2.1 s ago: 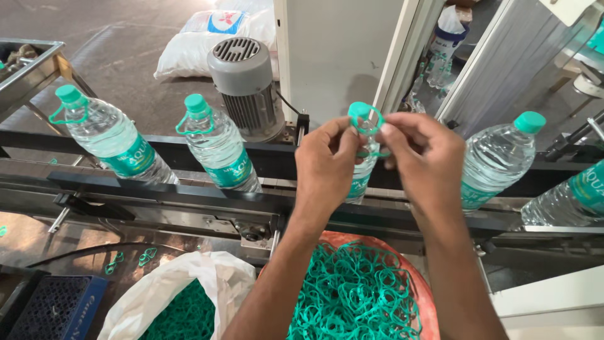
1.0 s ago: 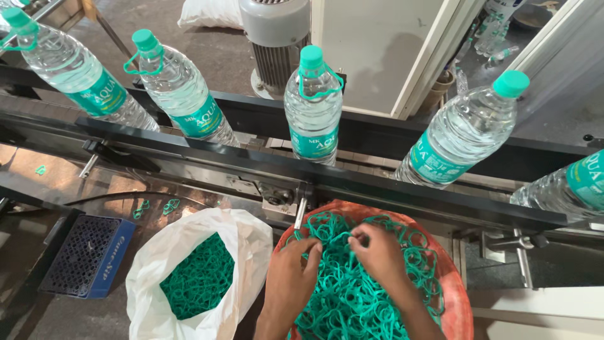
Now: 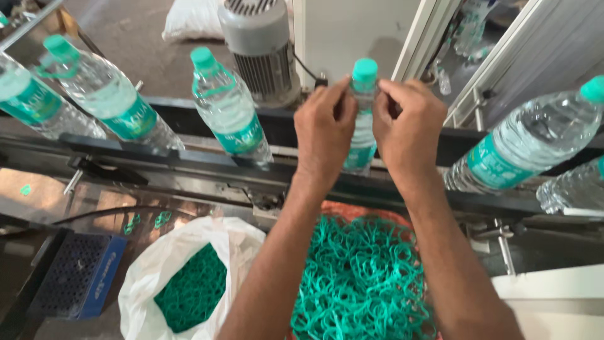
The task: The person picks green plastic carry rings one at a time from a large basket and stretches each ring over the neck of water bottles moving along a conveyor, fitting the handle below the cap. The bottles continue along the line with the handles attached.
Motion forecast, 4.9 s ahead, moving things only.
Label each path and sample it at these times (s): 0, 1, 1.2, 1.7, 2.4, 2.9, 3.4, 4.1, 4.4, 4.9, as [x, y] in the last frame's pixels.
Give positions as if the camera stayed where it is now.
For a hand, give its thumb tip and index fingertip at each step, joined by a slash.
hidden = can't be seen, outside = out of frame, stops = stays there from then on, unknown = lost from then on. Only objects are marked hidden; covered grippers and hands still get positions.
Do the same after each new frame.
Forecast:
green plastic carry ring: [364, 93] [195, 98] [195, 98] [195, 98] [195, 98] [195, 98] [195, 98] hidden hidden hidden
green plastic carry ring: hidden [397, 211] [489, 144] [420, 133] [360, 117] stops
green plastic carry ring: hidden hidden hidden hidden [399, 224] [503, 120] [268, 116] stops
green plastic carry ring: hidden hidden hidden hidden hidden hidden hidden [448, 239] [550, 166] [489, 158]
left hand: [351, 93]/[350, 75] [376, 213]/[377, 195] [441, 131]/[444, 109] [392, 116]/[391, 95] [386, 220]/[398, 214] [461, 109]/[458, 86] [402, 145]/[399, 126] [416, 239]/[418, 225] [485, 152]/[489, 134] [455, 133]/[455, 115]
right hand: [380, 90]/[381, 79] [397, 217]/[403, 209] [474, 139]/[483, 126] [407, 163]/[416, 150] [405, 217]/[403, 209] [495, 109]/[500, 99] [392, 220]/[392, 216] [422, 249]/[428, 234] [521, 162]/[532, 154] [470, 170]/[488, 155]

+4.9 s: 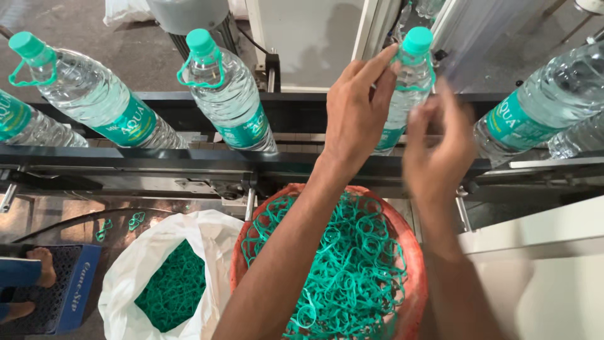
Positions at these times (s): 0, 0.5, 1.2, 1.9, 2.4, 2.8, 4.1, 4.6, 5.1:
green plastic carry ring: [415, 74] [307, 59] stops
green plastic carry ring: hidden hidden [574, 32] [482, 54] stops
green plastic carry ring: hidden hidden hidden hidden [407, 234] [548, 161] [582, 68] [547, 71] [585, 57]
left hand: [396, 70]/[394, 47] [328, 215]/[330, 203] [534, 28]/[535, 9] [368, 208]/[365, 203] [395, 233]/[386, 232] [513, 146]/[511, 142] [531, 61]/[535, 43] [502, 60]/[494, 48] [518, 89]/[515, 62]
right hand: [419, 114]/[437, 92] [337, 224]/[339, 219] [560, 43]/[566, 26] [370, 234]/[367, 226] [400, 235]/[403, 225] [527, 174]/[538, 165] outside unknown

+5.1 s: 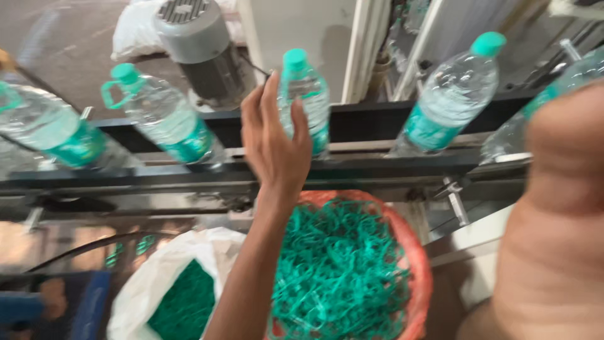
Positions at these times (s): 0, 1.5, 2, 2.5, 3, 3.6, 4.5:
green plastic carry ring: hidden [484, 204] [534, 31] [502, 54] [513, 63] stops
left hand: [299, 106]/[280, 83] [423, 207]/[427, 197] [441, 54]/[428, 35] [408, 66]/[405, 45] [470, 199]/[465, 191] [576, 76]/[559, 56] [532, 65]/[515, 48]
right hand: [542, 114]/[548, 1] [456, 212]/[452, 182] [461, 54]/[457, 38] [435, 80]/[432, 61] [462, 215]/[464, 211] outside/[600, 56] [534, 71]/[533, 52]

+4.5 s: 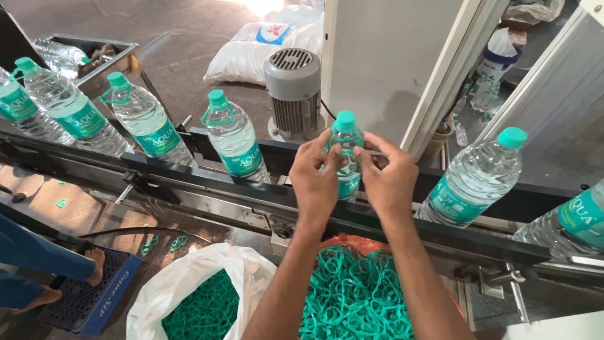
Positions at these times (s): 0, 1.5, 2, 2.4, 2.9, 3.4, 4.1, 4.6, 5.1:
green plastic carry ring: [346, 144] [317, 161] stops
green plastic carry ring: hidden [473, 166] [394, 172] stops
green plastic carry ring: hidden hidden hidden [381, 263] [437, 278] [448, 266] [518, 188] [486, 187] [502, 202]
green plastic carry ring: hidden hidden hidden hidden hidden [472, 284] [552, 193] outside outside
left hand: [338, 144]/[329, 127] [422, 149]/[420, 136] [380, 178]/[376, 161] [368, 280]/[375, 268] [425, 297]/[418, 287] [390, 237]/[405, 251] [449, 168]/[437, 153] [414, 158]/[408, 145] [570, 233]/[570, 221]
right hand: [354, 151]/[363, 137] [449, 159]/[451, 149] [394, 237]/[395, 234] [370, 262]/[376, 267] [427, 279]/[425, 278] [461, 299]/[448, 283] [454, 161]/[459, 153] [435, 157]/[432, 143] outside/[581, 199]

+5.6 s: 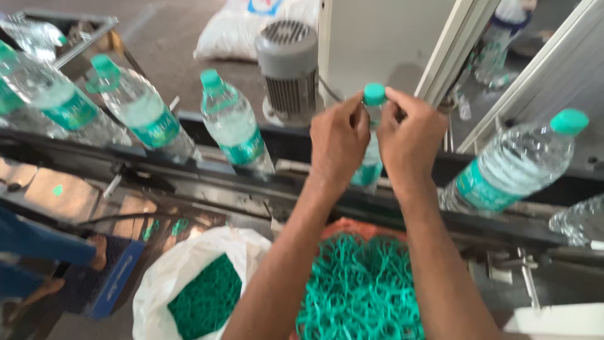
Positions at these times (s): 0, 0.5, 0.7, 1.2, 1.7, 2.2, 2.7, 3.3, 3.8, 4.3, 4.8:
green plastic carry ring: [375, 107] [259, 129] [259, 129] [259, 129] [259, 129] [259, 129] [259, 129] [259, 129] [259, 129] [259, 129] hidden
green plastic carry ring: hidden hidden [359, 260] [414, 201] [396, 148] [313, 128] stops
green plastic carry ring: hidden hidden hidden hidden hidden [366, 263] [475, 214] [495, 161] stops
green plastic carry ring: hidden hidden hidden hidden hidden hidden hidden hidden [434, 260] [526, 287] [558, 280]
green plastic carry ring: hidden hidden hidden hidden hidden hidden hidden hidden hidden [508, 283] [525, 280]
left hand: [362, 103]/[366, 82] [343, 185]/[340, 182] [351, 250]/[354, 244] [394, 192]/[391, 170] [375, 138]/[372, 117] [356, 252]/[354, 252] [443, 200]/[446, 189] [430, 187]/[426, 162] [412, 300]/[408, 288] [478, 290]/[483, 278] [500, 258]/[486, 271]
right hand: [389, 100]/[387, 88] [354, 262]/[361, 252] [357, 269]/[365, 260] [418, 197]/[420, 184] [403, 161]/[410, 144] [375, 274]/[378, 265] [476, 212]/[480, 197] [454, 198]/[461, 190] [435, 259]/[435, 255] [509, 287]/[501, 292] [546, 287]/[536, 287]

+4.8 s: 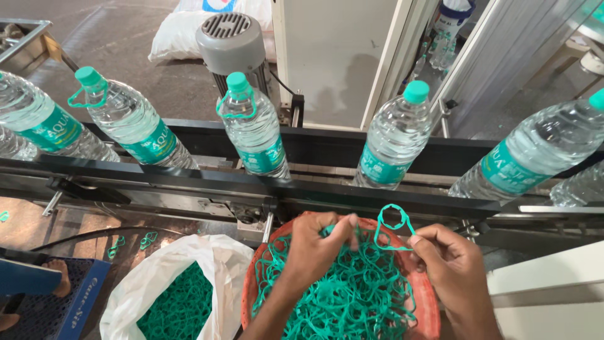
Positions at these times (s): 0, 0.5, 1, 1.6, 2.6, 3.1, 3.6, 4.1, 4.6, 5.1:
green plastic carry ring: [394, 229] [420, 99] [443, 106] [443, 106] [443, 106] [443, 106] [443, 106] [443, 106] hidden hidden
green plastic carry ring: [328, 229] [395, 94] [418, 108] outside outside stops
green plastic carry ring: hidden hidden hidden hidden [432, 263] outside outside [595, 137] [547, 136] [547, 136]
left hand: [359, 218]/[352, 233] [394, 104]/[371, 88] [382, 113]/[361, 86] [551, 91]/[546, 76] [436, 270]/[423, 273] outside outside [584, 125]/[581, 107] [547, 197]/[543, 174] outside/[532, 317]
right hand: [415, 240]/[409, 242] [417, 104]/[419, 87] [400, 126]/[402, 103] [568, 103]/[565, 93] [435, 263]/[434, 257] outside outside unknown

